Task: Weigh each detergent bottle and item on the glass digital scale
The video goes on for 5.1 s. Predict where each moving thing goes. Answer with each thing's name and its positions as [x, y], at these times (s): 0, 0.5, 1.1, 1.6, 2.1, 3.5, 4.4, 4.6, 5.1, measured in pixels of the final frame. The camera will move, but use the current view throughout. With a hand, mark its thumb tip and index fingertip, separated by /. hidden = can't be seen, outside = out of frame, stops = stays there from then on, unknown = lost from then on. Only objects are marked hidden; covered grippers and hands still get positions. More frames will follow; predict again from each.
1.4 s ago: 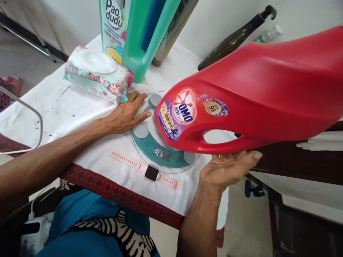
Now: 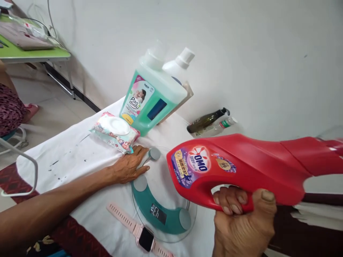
red OMO detergent bottle: [241, 166] [221, 119] [191, 105] stops
clear bottle with green label and white cap: [217, 128] [217, 128] [217, 128] [217, 128] [217, 127] [188, 184] [193, 174] stops
right hand: [263, 186]/[244, 206] [234, 122]/[218, 138] [209, 108]/[190, 113] [223, 119]/[239, 124] [222, 122]/[230, 124] [193, 182]/[208, 181] [225, 207]/[217, 203] [220, 204]/[212, 201] [219, 219]/[212, 192]

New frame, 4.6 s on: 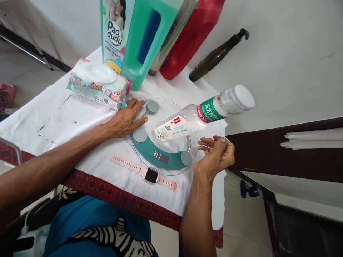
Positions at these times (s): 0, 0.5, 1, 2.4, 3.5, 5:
clear bottle with green label and white cap: [195, 118] [195, 118] [195, 118] [161, 69] [164, 66] [164, 66]
dark olive pump bottle: [215, 58] [215, 58] [215, 58] [215, 58] [213, 59] [195, 123]
right hand: [224, 137]/[214, 138] [223, 145]/[216, 127] [177, 130]/[196, 117] [152, 71]/[166, 68] [220, 38]/[222, 41] [206, 122]/[201, 109]

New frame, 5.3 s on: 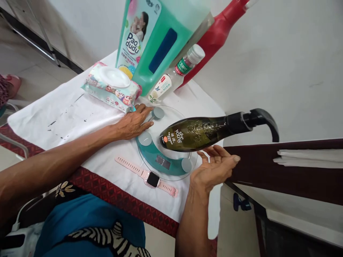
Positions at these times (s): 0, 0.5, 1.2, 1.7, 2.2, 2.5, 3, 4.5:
dark olive pump bottle: [206, 131] [206, 131] [206, 131] [206, 131] [206, 131] [206, 131] [208, 131] [216, 61]
right hand: [241, 155]/[216, 146] [230, 153]/[211, 151] [220, 149]/[205, 150] [217, 148]/[203, 151] [212, 146]/[201, 152] [211, 146]/[201, 153] [199, 146]/[202, 127] [206, 59]/[211, 63]

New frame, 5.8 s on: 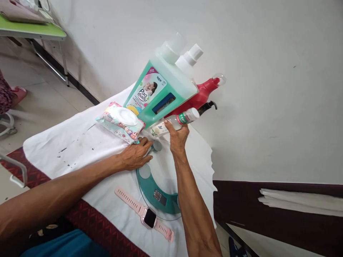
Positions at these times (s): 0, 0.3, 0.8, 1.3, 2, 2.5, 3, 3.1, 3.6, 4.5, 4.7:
clear bottle with green label and white cap: [173, 124] [216, 140] [198, 179] [200, 178] [200, 178] [200, 178] [200, 178] [200, 178] [200, 178] [215, 172] [231, 153]
right hand: [164, 119]/[170, 117] [201, 135]/[207, 132] [184, 175]/[194, 164] [220, 199]/[203, 187] [211, 191]/[198, 186] [202, 187]/[195, 188] [199, 186]/[193, 189] [199, 186]/[193, 189] [208, 190]/[199, 188] [217, 163]/[216, 159] [229, 146]/[237, 148]

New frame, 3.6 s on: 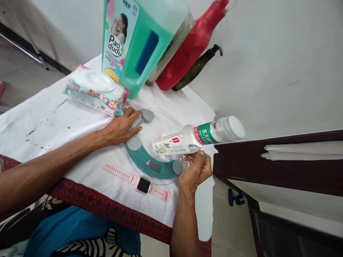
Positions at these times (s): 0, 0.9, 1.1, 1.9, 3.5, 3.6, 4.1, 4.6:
clear bottle with green label and white cap: [190, 138] [209, 129] [233, 106] [217, 86] stops
pack of wet wipes: [96, 90] [96, 90] [96, 90] [96, 90] [111, 65] [144, 85] [166, 140] [166, 140]
left hand: [140, 127]/[144, 115] [139, 127]/[142, 115] [139, 127]/[143, 115] [142, 126]/[147, 112] [139, 129]/[141, 123] [139, 130]/[140, 122] [139, 126]/[143, 118] [140, 126]/[144, 116]
right hand: [204, 152]/[195, 152] [213, 118]/[213, 116] [230, 97]/[241, 99] [213, 82]/[228, 84] [96, 89]/[126, 54] [127, 101]/[163, 76] [181, 138]/[190, 122] [204, 150]/[191, 145]

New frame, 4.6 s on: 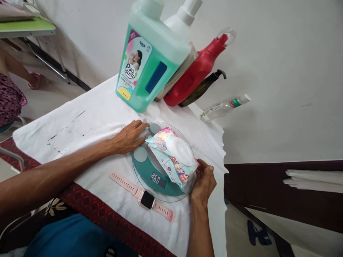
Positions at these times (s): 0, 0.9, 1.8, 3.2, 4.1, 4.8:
pack of wet wipes: [172, 155] [172, 155] [172, 155] [219, 142] [216, 125] [216, 125]
right hand: [211, 168]/[198, 162] [210, 171]/[204, 160] [209, 171]/[206, 159] [216, 142]/[233, 145] [216, 123]/[235, 123] [136, 89]/[143, 93]

